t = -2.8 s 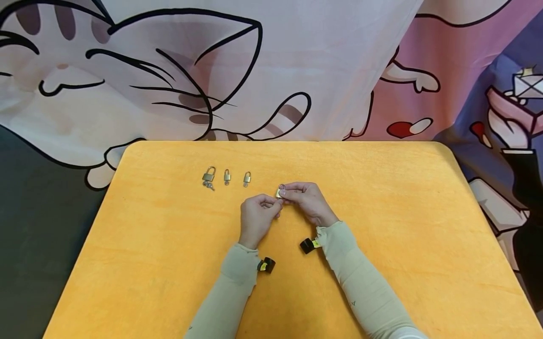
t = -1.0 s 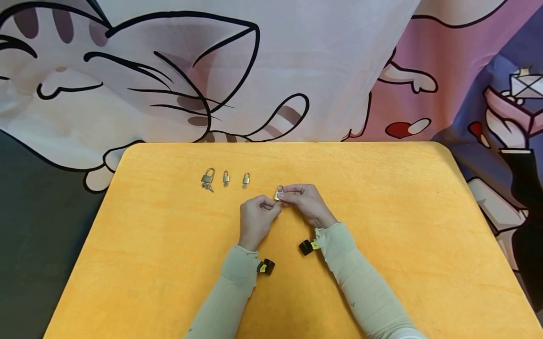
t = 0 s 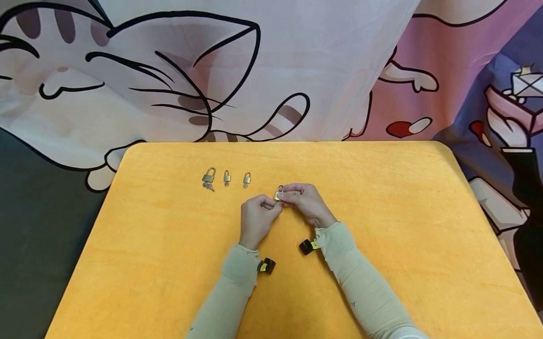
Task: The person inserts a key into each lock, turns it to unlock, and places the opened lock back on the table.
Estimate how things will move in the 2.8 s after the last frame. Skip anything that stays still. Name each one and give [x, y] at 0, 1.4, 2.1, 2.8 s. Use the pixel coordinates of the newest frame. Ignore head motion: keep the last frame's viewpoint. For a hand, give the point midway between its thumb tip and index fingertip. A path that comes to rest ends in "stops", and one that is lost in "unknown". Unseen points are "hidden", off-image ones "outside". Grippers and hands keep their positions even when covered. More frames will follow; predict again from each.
small brass padlock: [278, 196] [282, 191] [262, 181] [263, 179]
small silver key: [277, 202] [280, 199] [261, 187] [262, 187]
left hand: [278, 207] [280, 202] [261, 195] [261, 195]
right hand: [278, 194] [282, 188] [261, 177] [261, 178]

